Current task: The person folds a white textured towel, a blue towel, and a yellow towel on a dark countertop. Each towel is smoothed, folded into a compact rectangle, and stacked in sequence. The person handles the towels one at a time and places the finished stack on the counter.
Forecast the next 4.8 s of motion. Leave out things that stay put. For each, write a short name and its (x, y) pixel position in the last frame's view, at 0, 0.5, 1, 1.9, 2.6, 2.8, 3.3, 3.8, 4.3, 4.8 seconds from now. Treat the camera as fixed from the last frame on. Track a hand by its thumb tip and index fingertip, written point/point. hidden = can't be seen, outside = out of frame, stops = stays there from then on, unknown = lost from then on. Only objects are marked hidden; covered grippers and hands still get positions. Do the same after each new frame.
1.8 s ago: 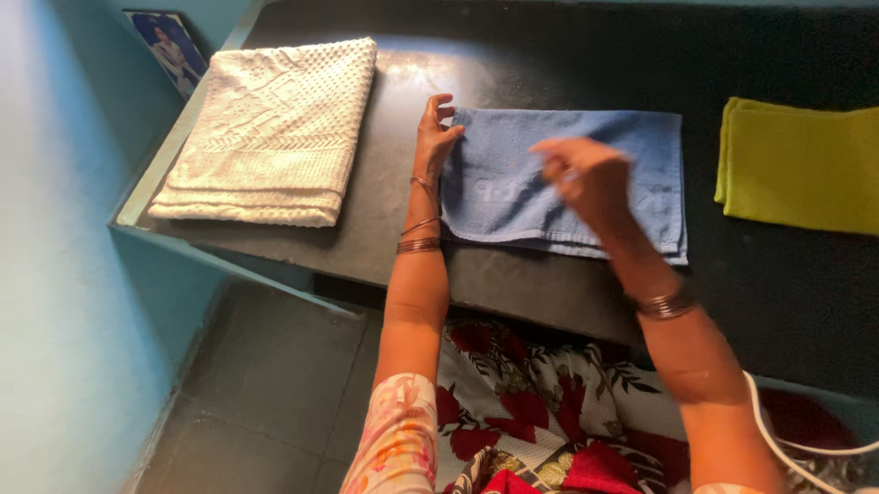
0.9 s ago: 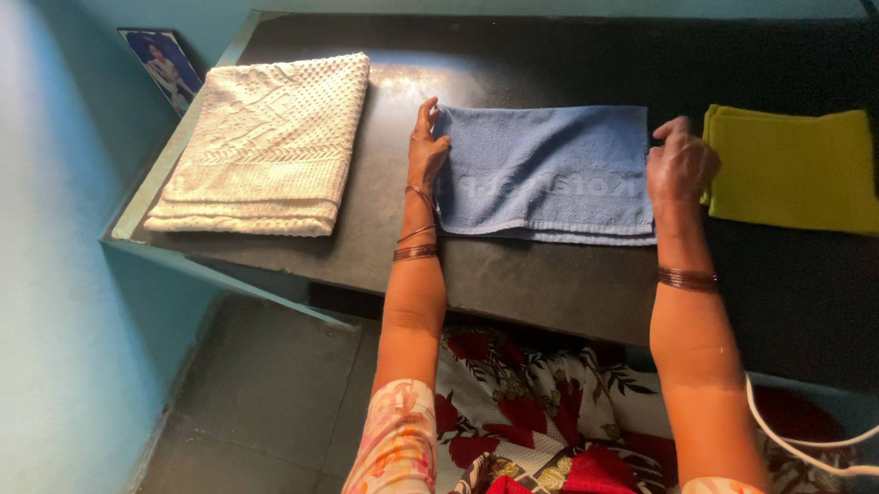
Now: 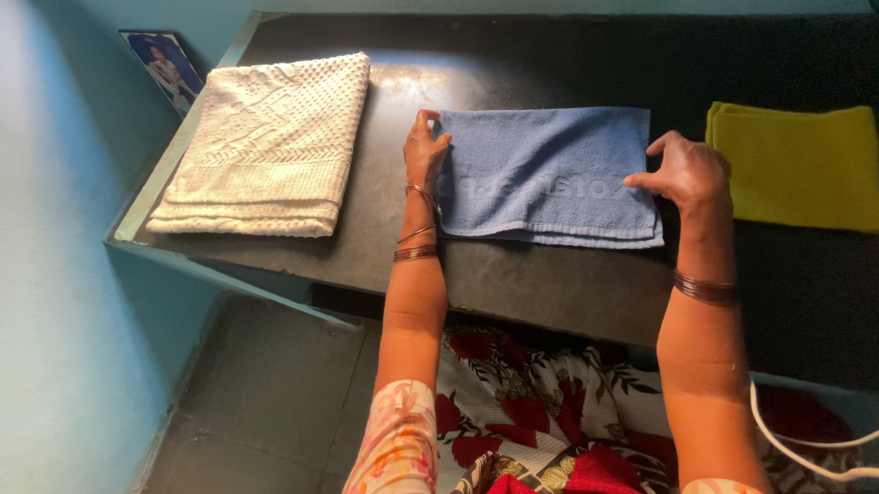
blue towel: (547, 174) (547, 175) (550, 177) (550, 177) (547, 178) (556, 171) (560, 168) (553, 164) (537, 165) (499, 149)
left hand: (448, 137)/(435, 118) (441, 137)/(436, 119) (472, 128)/(465, 99) (489, 139)/(479, 112) (454, 161)/(431, 155) (457, 154)/(438, 135) (572, 198)/(575, 158) (537, 149)/(522, 111) (561, 165)/(554, 112) (457, 146)/(477, 95)
right hand: (629, 185)/(663, 151) (642, 191)/(650, 167) (629, 158)/(652, 123) (582, 152)/(619, 116) (633, 161)/(660, 152) (649, 144)/(672, 144) (657, 154)/(677, 160) (628, 155)/(654, 134) (557, 165)/(556, 128) (582, 156)/(586, 119)

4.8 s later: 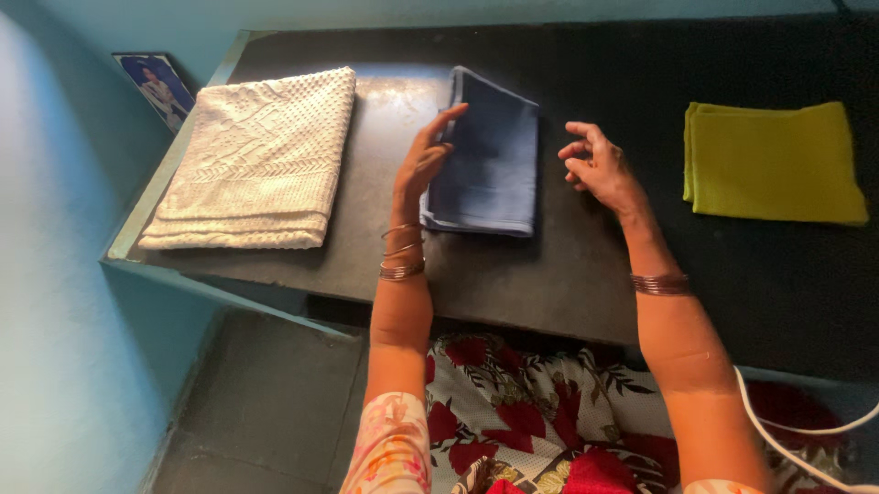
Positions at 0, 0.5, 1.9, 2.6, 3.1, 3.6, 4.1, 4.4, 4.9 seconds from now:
blue towel: (483, 158) (482, 167) (273, 178) (267, 172) stops
yellow towel: (772, 162) (772, 162) (772, 162) (770, 160) (580, 167) (576, 171) (587, 172) (581, 167) (537, 163)
left hand: (446, 155)/(463, 105) (466, 165)/(428, 152) (304, 174)/(269, 158) (513, 158)/(507, 149) (519, 149)/(509, 141) (536, 180)/(535, 166) (554, 197)/(568, 170) (531, 173)/(528, 137) (578, 210)/(560, 179)
right hand: (567, 162)/(569, 126) (589, 166)/(592, 133) (602, 159)/(601, 149) (664, 152)/(700, 124) (582, 157)/(580, 148) (571, 157)/(592, 126) (555, 154)/(596, 105) (629, 121)/(651, 101) (590, 161)/(596, 144)

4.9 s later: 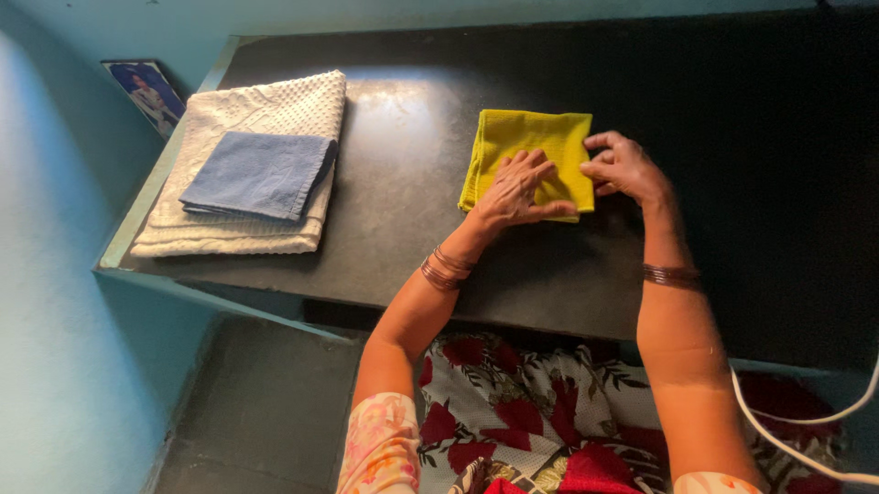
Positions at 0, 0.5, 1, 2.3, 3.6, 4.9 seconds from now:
yellow towel: (530, 163) (538, 162) (547, 132) (570, 188) (549, 182) (501, 177)
left hand: (572, 210)/(554, 179) (522, 147)/(520, 141) (463, 114)/(466, 115) (515, 164)/(507, 133) (572, 177)/(564, 152) (476, 172)/(452, 151)
right hand: (583, 161)/(590, 144) (569, 171)/(595, 136) (644, 130)/(645, 121) (523, 174)/(546, 135) (598, 141)/(599, 129) (605, 147)/(620, 123)

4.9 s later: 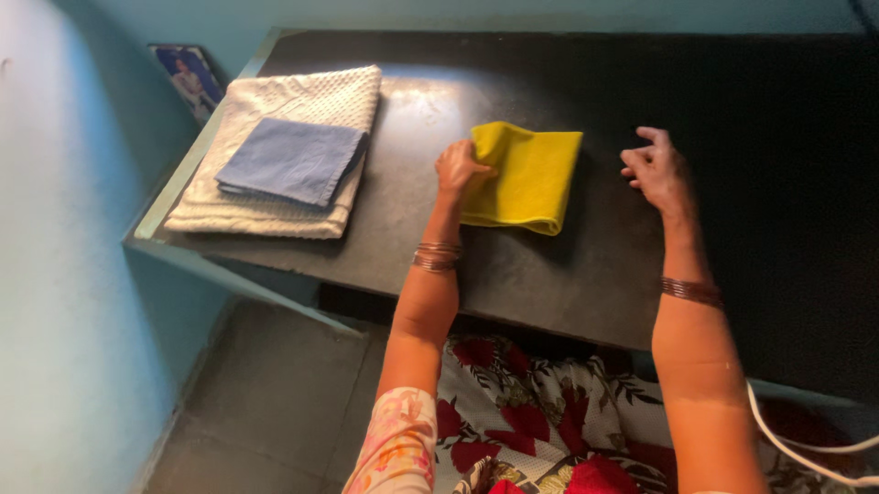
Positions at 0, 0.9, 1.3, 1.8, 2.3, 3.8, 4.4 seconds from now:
white textured towel: (280, 151) (280, 151) (280, 151) (282, 156) (397, 157) (579, 162) (601, 158)
blue towel: (291, 161) (291, 161) (291, 161) (291, 161) (380, 175) (595, 185) (621, 187)
yellow towel: (519, 177) (512, 129) (325, 143) (325, 143) (452, 150) (651, 153) (673, 147)
left hand: (496, 170)/(473, 148) (478, 124)/(494, 90) (300, 161)/(250, 142) (341, 210)/(316, 175) (455, 217)/(449, 187) (478, 138)/(471, 128) (478, 135)/(475, 138)
right hand: (627, 152)/(644, 129) (625, 158)/(636, 143) (622, 165)/(631, 149) (617, 165)/(625, 150) (617, 157)/(623, 146) (687, 159)/(741, 120) (501, 196)/(511, 160)

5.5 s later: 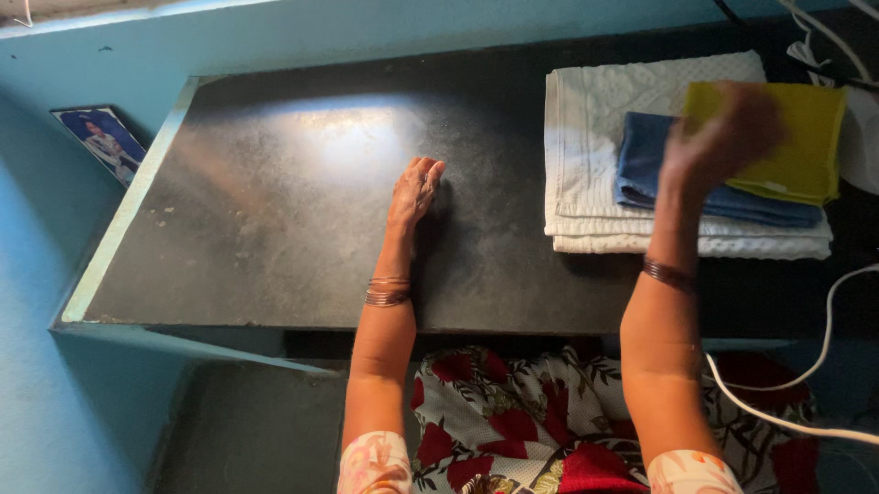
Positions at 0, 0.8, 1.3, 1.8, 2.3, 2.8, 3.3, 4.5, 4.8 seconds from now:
yellow towel: (764, 140) (762, 130) (754, 113) (546, 158) (533, 161) (518, 170) (519, 170) (495, 181) (467, 178)
left hand: (442, 164)/(438, 167) (450, 168)/(446, 169) (451, 167)/(447, 168) (454, 173)/(438, 163) (446, 168)/(439, 169) (480, 173)/(456, 149) (502, 184)/(472, 149) (439, 173)/(434, 159) (372, 174)/(377, 168)
right hand: (686, 123)/(726, 94) (778, 134)/(823, 136) (706, 108)/(754, 88) (493, 185)/(493, 168) (476, 204)/(478, 181) (533, 148)/(536, 137) (544, 147)/(553, 140) (523, 194)/(552, 138) (527, 170)/(534, 157)

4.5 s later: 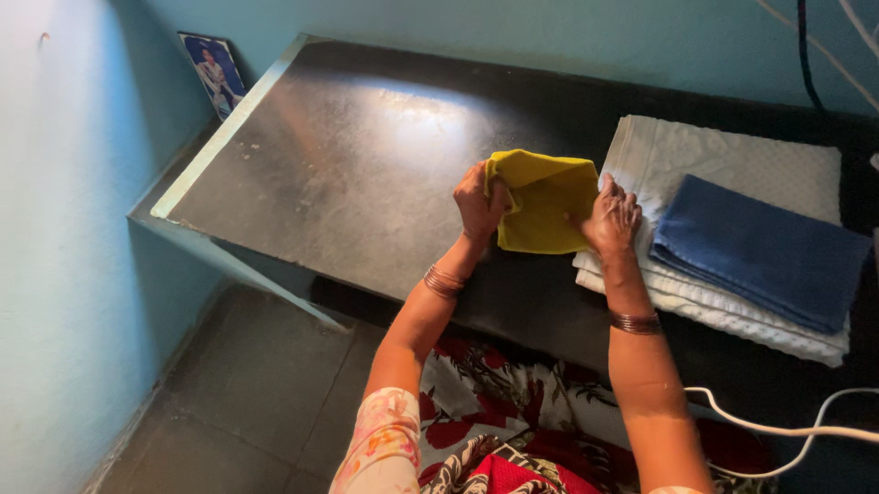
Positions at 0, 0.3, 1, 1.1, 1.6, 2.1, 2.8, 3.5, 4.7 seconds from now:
yellow towel: (544, 200) (519, 190) (476, 232) (469, 224) (469, 224) (469, 224) (469, 224) (470, 218) (475, 202)
left hand: (496, 178)/(497, 164) (436, 162)/(442, 157) (400, 158)/(374, 135) (442, 192)/(424, 161) (461, 211)/(461, 183) (420, 179)/(411, 154) (411, 172)/(394, 151) (404, 168)/(388, 152) (547, 255)/(552, 241)
right hand: (566, 220)/(610, 176) (578, 199)/(588, 189) (568, 202)/(577, 175) (559, 204)/(570, 172) (506, 227)/(516, 193) (511, 222)/(530, 184) (517, 211)/(543, 179) (571, 193)/(586, 183) (581, 187)/(594, 168)

